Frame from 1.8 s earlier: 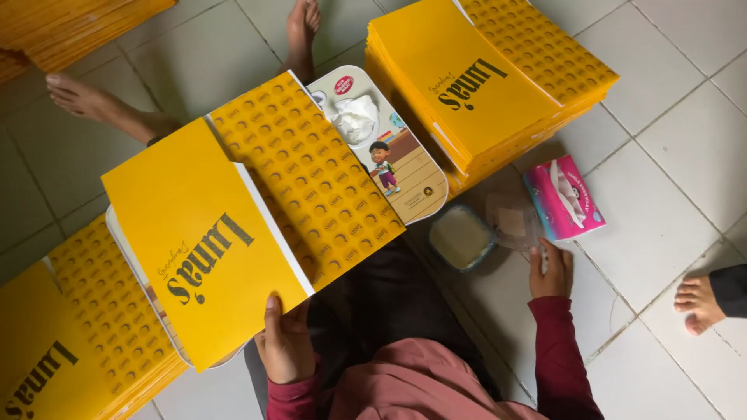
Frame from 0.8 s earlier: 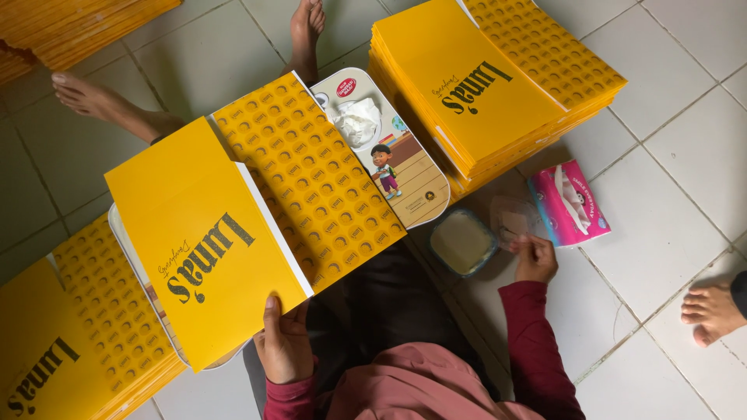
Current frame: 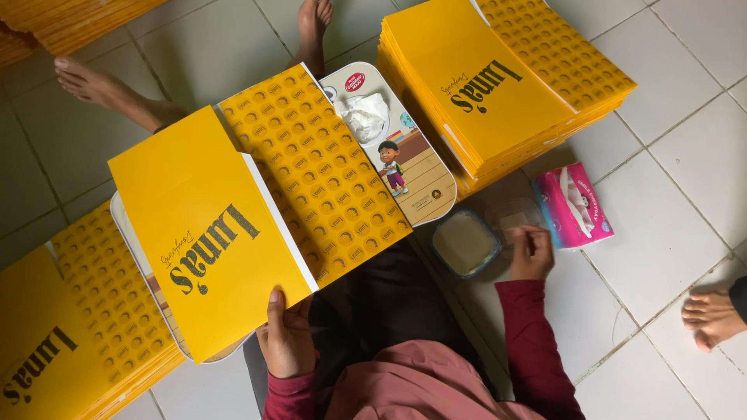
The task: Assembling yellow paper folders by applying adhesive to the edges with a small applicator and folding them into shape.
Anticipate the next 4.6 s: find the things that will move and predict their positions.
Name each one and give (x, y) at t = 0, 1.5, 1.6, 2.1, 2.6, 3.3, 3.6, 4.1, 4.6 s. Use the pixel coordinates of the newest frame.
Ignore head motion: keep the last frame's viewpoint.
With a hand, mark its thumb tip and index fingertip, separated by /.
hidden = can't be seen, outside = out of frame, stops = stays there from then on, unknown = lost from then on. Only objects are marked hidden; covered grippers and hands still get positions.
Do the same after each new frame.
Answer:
yellow Luna's paper folder: (259, 208) (274, 207) (271, 207) (269, 210) stops
small glue applicator stick: (509, 230) (477, 232) (479, 235) (343, 270) (319, 252) (304, 236) (318, 276) (298, 211) (304, 224)
left hand: (274, 297)/(274, 278) (287, 297)/(288, 280) (290, 298)/(289, 283) (305, 306)/(307, 294) (307, 313)/(310, 298) (307, 313)/(311, 300) (306, 312)/(309, 299) (307, 318)/(312, 307) (307, 317)/(312, 304)
right hand: (517, 232)/(521, 231) (487, 232)/(492, 227) (497, 231)/(502, 223) (360, 269)/(365, 259) (330, 249)/(329, 243) (317, 235)/(314, 230) (329, 278)/(323, 272) (311, 210)/(305, 206) (317, 228)/(308, 222)

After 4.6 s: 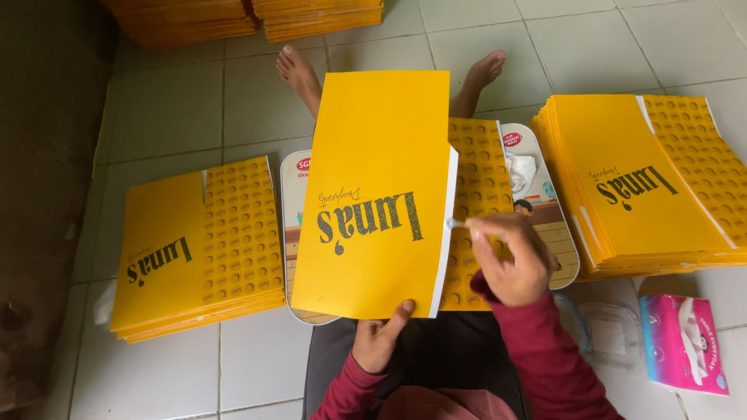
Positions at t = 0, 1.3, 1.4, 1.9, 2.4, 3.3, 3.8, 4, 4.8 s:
small glue applicator stick: (467, 224) (556, 307) (554, 306) (552, 313) (575, 318) (468, 203) (469, 169) (462, 212) (470, 202)
left hand: (406, 310)/(412, 301) (388, 287)/(389, 269) (389, 287)/(388, 269) (391, 288)/(391, 271) (390, 292)/(388, 274) (408, 306)/(411, 295) stops
right hand: (473, 232)/(476, 223) (556, 311)/(561, 304) (554, 308)/(558, 304) (562, 317)/(564, 314) (598, 322)/(600, 319) (484, 203)/(494, 195) (483, 166)/(491, 161) (475, 210)/(483, 202) (481, 203)/(488, 195)

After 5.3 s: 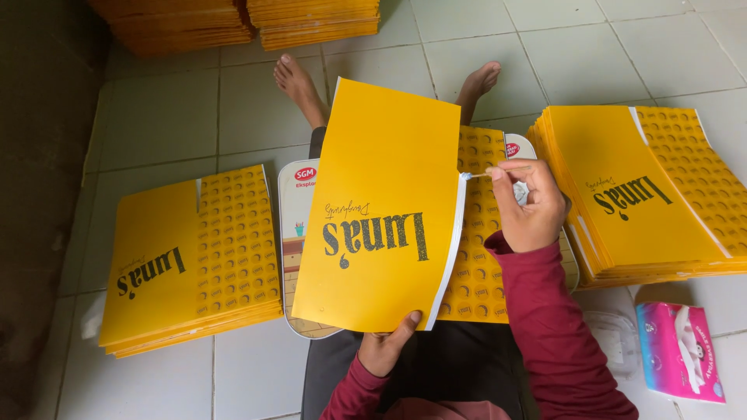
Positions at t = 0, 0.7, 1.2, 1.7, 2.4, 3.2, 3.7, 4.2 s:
yellow Luna's paper folder: (406, 215) (407, 215) (408, 213) (414, 212) (416, 215) (418, 216) stops
small glue applicator stick: (484, 175) (481, 205) (485, 199) (465, 286) (455, 304) (456, 335) (585, 323) (565, 317)
left hand: (415, 321)/(418, 308) (415, 320)/(418, 306) (414, 319)/(417, 309) (415, 318)/(418, 306) (410, 307)/(416, 297) (412, 301)/(415, 288) (374, 317)/(369, 284) (388, 307)/(386, 288)
right hand: (496, 175)/(503, 171) (488, 207)/(494, 202) (495, 203)/(503, 198) (470, 293)/(478, 287) (460, 313)/(466, 304) (459, 342)/(461, 335) (590, 320)/(597, 321) (571, 320)/(579, 318)

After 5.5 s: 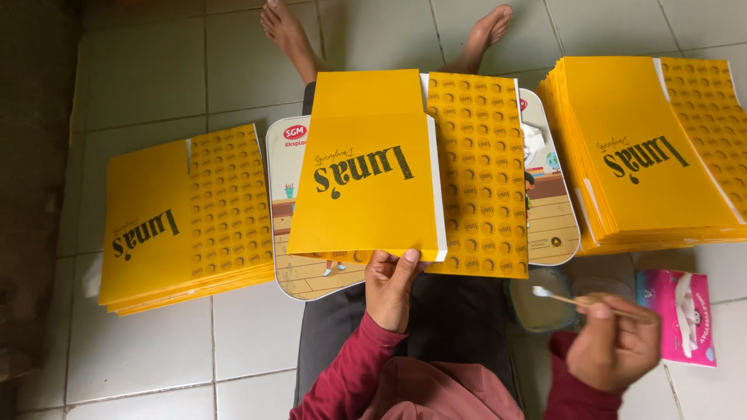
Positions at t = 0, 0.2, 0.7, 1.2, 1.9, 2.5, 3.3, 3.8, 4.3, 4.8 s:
small glue applicator stick: (572, 301) (499, 285) (470, 266) (468, 264) (483, 262) (552, 293) (602, 303) hidden hidden hidden
left hand: (411, 257)/(409, 254) (413, 255)/(408, 260) (415, 257)/(412, 256) (415, 257)/(412, 255) (415, 257)/(414, 251) (408, 259)/(408, 244) (399, 259)/(400, 239) (394, 261)/(396, 242) (401, 262)/(402, 243) (407, 266)/(406, 248)
right hand: (599, 308)/(617, 303) (514, 290)/(532, 287) (483, 270)/(498, 263) (481, 270)/(496, 264) (498, 271)/(516, 265) (573, 307)/(589, 307) (603, 319)/(616, 311) (454, 311)/(447, 289) (494, 271)/(493, 252) (477, 277)/(493, 244)

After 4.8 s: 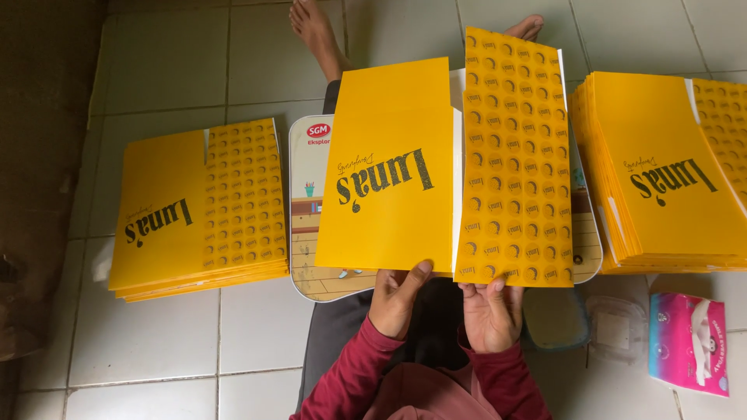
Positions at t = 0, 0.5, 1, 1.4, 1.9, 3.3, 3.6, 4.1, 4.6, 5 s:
yellow Luna's paper folder: (449, 167) (445, 166) (440, 166) (435, 168) (437, 171) (437, 176) (437, 177) (436, 172) stops
left hand: (425, 268)/(425, 250) (429, 276)/(430, 254) (429, 276)/(431, 254) (428, 272)/(431, 258) (434, 272)/(433, 253) (428, 316)/(439, 313) (439, 190)/(442, 170) (439, 180)/(446, 162) (442, 182)/(442, 154) (446, 191)/(444, 150)
right hand: (496, 285)/(513, 252) (493, 281)/(512, 248) (486, 279)/(506, 247) (481, 275)/(478, 261) (451, 270)/(447, 265) (456, 258)/(456, 259) (456, 259)/(449, 265) (451, 253)/(448, 259) (450, 255)/(445, 257) (452, 261)/(443, 255)

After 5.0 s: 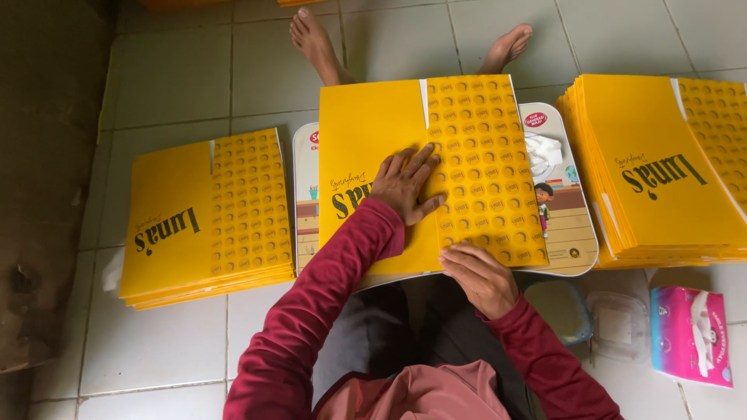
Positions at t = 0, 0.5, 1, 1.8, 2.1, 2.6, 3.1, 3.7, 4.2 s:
crumpled white tissue: (543, 152) (543, 152) (536, 148) (433, 226) (428, 228) (423, 219) (434, 146) (435, 242) (426, 95)
left hand: (440, 197)/(436, 158) (446, 213)/(435, 160) (440, 226)/(432, 159) (418, 199)/(432, 162) (417, 194)/(425, 165) (422, 184)/(431, 164) (429, 173)/(425, 165) (412, 180)/(413, 131) (409, 180)/(414, 133)
right hand: (446, 265)/(437, 260) (447, 271)/(438, 260) (530, 161)/(546, 150) (443, 259)/(438, 249) (443, 268)/(437, 254) (439, 263)/(430, 246) (438, 173)/(445, 181) (443, 276)/(431, 254) (424, 143)/(421, 123)

